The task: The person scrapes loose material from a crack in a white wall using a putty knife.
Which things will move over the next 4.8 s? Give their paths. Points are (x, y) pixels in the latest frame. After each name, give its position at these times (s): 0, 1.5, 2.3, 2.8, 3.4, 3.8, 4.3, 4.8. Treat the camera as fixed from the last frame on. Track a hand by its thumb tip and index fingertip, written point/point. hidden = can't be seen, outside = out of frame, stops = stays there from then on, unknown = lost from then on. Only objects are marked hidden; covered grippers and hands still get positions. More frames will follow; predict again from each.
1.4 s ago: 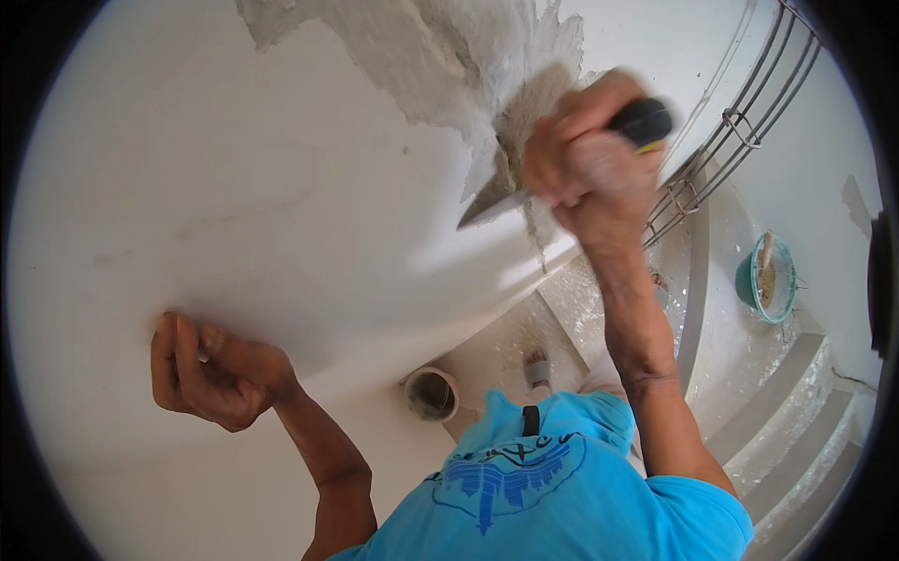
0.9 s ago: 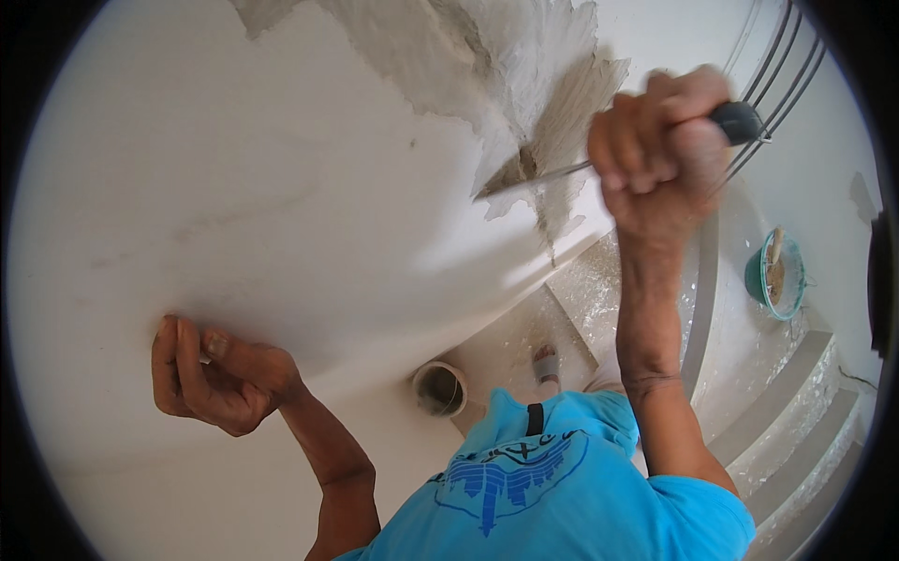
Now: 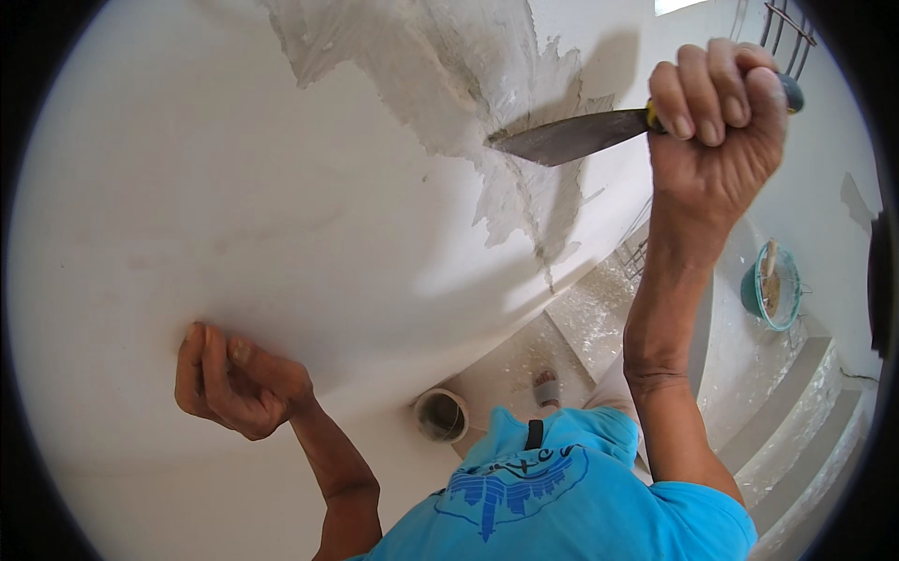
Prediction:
putty knife with black and yellow handle: (643, 121) (590, 152) (635, 130) (624, 144) (642, 136) (617, 151) (621, 148) (560, 189)
right hand: (769, 77)/(760, 74) (681, 75)/(666, 70) (746, 82)/(732, 75) (754, 104)/(743, 94) (742, 94)/(731, 91) (737, 100)/(719, 90) (702, 97)/(688, 87) (624, 112)/(610, 124)

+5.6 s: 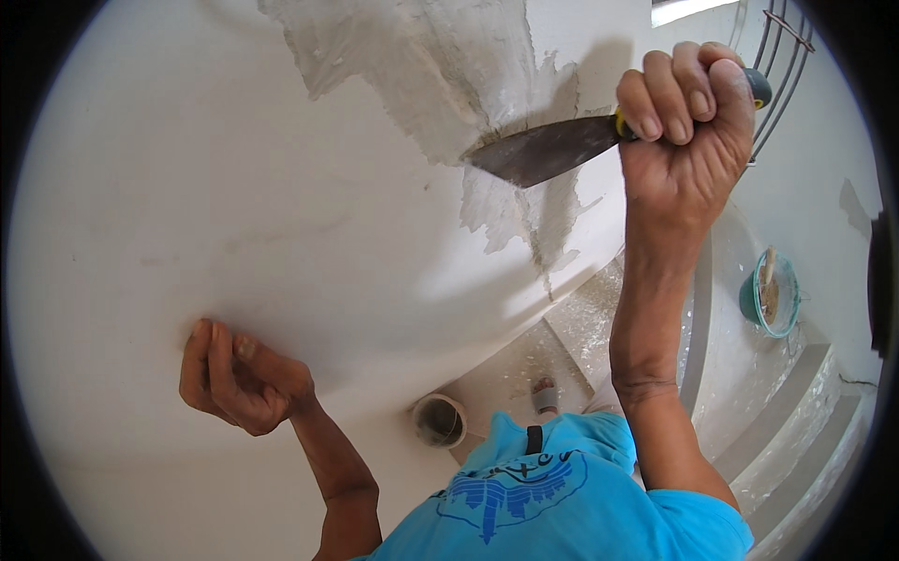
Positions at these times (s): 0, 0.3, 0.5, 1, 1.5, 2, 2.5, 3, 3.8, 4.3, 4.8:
putty knife with black and yellow handle: (618, 126) (621, 130) (613, 141) (641, 134) (610, 141) (638, 130) (614, 131) (625, 126) (603, 151) (616, 156) (601, 157)
right hand: (734, 69)/(718, 64) (734, 75)/(722, 72) (723, 79)/(711, 79) (754, 85)/(742, 98) (722, 76)/(721, 92) (713, 76)/(709, 83) (734, 77)/(722, 80) (727, 71)/(715, 71) (718, 98)/(708, 96) (734, 105)/(719, 108) (733, 103)/(726, 117)

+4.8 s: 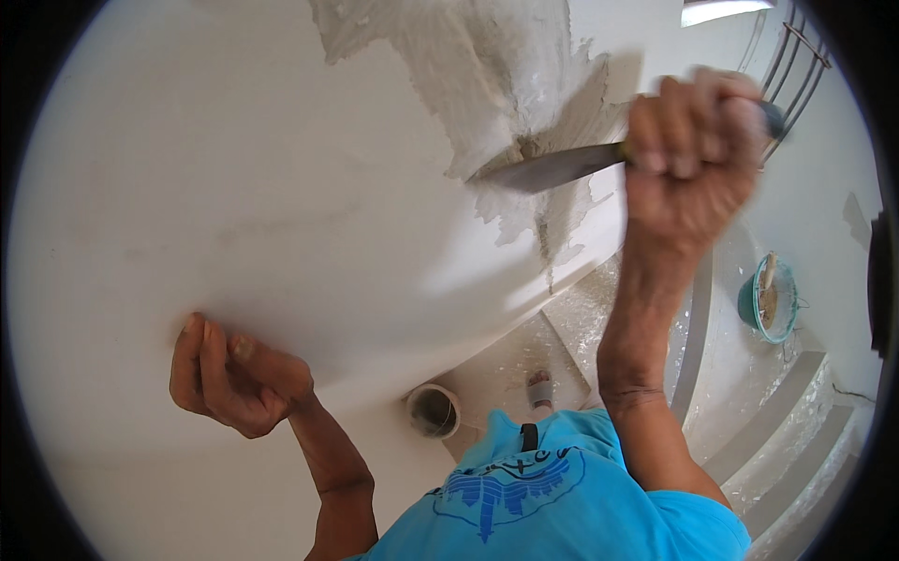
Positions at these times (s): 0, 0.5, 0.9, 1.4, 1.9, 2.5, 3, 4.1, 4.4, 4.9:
putty knife with black and yellow handle: (627, 151) (632, 163) (637, 155) (644, 143) (601, 187) (628, 208) (620, 190) (627, 189) (615, 193) (579, 219)
left hand: (223, 341)/(208, 320) (221, 337)/(206, 320) (220, 334)/(205, 318) (227, 332)/(210, 316) (224, 329)/(208, 313) (235, 345)/(217, 331) (451, 427)/(447, 418) (453, 446)/(454, 443) stops
right hand: (761, 110)/(755, 122) (738, 111)/(731, 110) (713, 103)/(705, 106) (778, 112)/(769, 101) (723, 114)/(702, 100) (746, 170)/(725, 163) (705, 147)/(700, 148) (707, 154)/(698, 151) (684, 154)/(680, 149) (618, 166)/(619, 173)

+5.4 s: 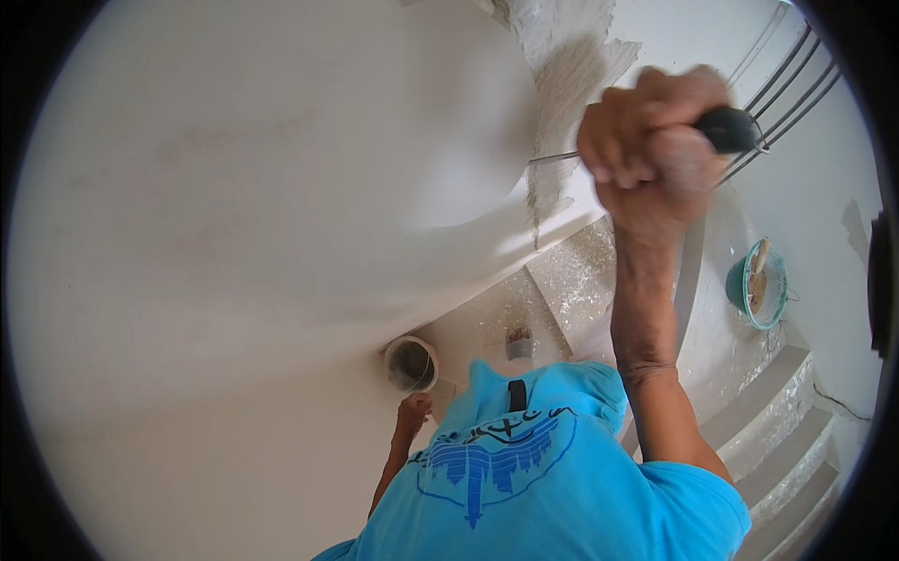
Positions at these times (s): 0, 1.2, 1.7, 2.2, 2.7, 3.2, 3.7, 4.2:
putty knife with black and yellow handle: (615, 149) (615, 151) (608, 160) (660, 151) (620, 154) (655, 159) (622, 158) (630, 158)
left hand: (430, 403)/(430, 400) (423, 397)/(423, 393) (423, 400)/(423, 396) (424, 374)/(420, 362) (233, 268)/(189, 244) (233, 259)/(188, 241) stops
right hand: (651, 134)/(649, 126) (645, 128)/(642, 127) (638, 139)/(633, 142) (732, 142)/(718, 127) (666, 123)/(652, 117) (725, 154)/(710, 139) (687, 139)/(677, 133) (710, 146)/(692, 133)

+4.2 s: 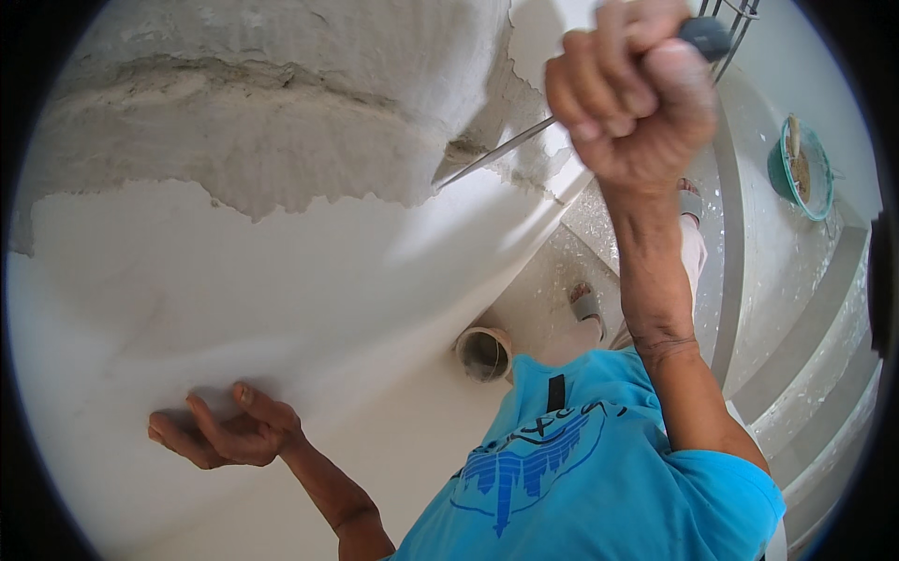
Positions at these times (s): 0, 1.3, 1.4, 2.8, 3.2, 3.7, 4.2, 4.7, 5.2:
putty knife with black and yellow handle: (569, 112) (568, 108) (564, 110) (591, 96) (602, 91) (518, 163) (578, 105) (541, 129) (545, 148)
right hand: (684, 42)/(647, 30) (703, 80)/(678, 49) (714, 79)/(688, 47) (700, 45)/(667, 22) (670, 34)/(649, 24) (542, 94)/(528, 98) (645, 53)/(614, 41) (647, 70)/(614, 46) (592, 100)/(575, 102)

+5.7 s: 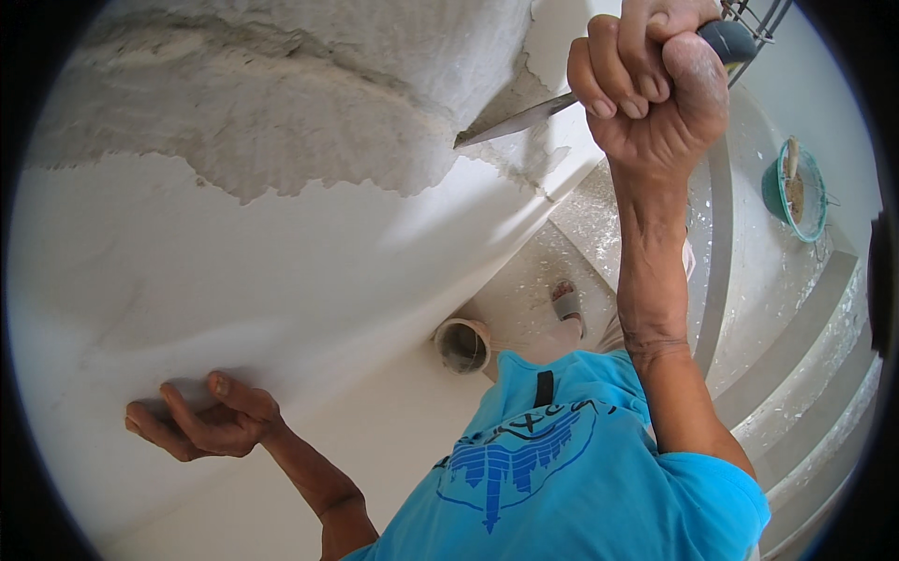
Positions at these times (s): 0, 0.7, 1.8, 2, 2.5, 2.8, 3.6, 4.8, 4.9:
putty knife with black and yellow handle: (590, 93) (582, 96) (540, 129) (574, 113) (530, 144) (557, 120) (542, 123) (588, 121) (608, 110)
right hand: (719, 64)/(685, 34) (711, 83)/(684, 52) (629, 107)/(596, 93) (706, 101)/(693, 78) (562, 113)/(548, 91) (655, 124)/(623, 80) (617, 129)/(589, 104) (724, 137)/(691, 112) (763, 137)/(734, 106)

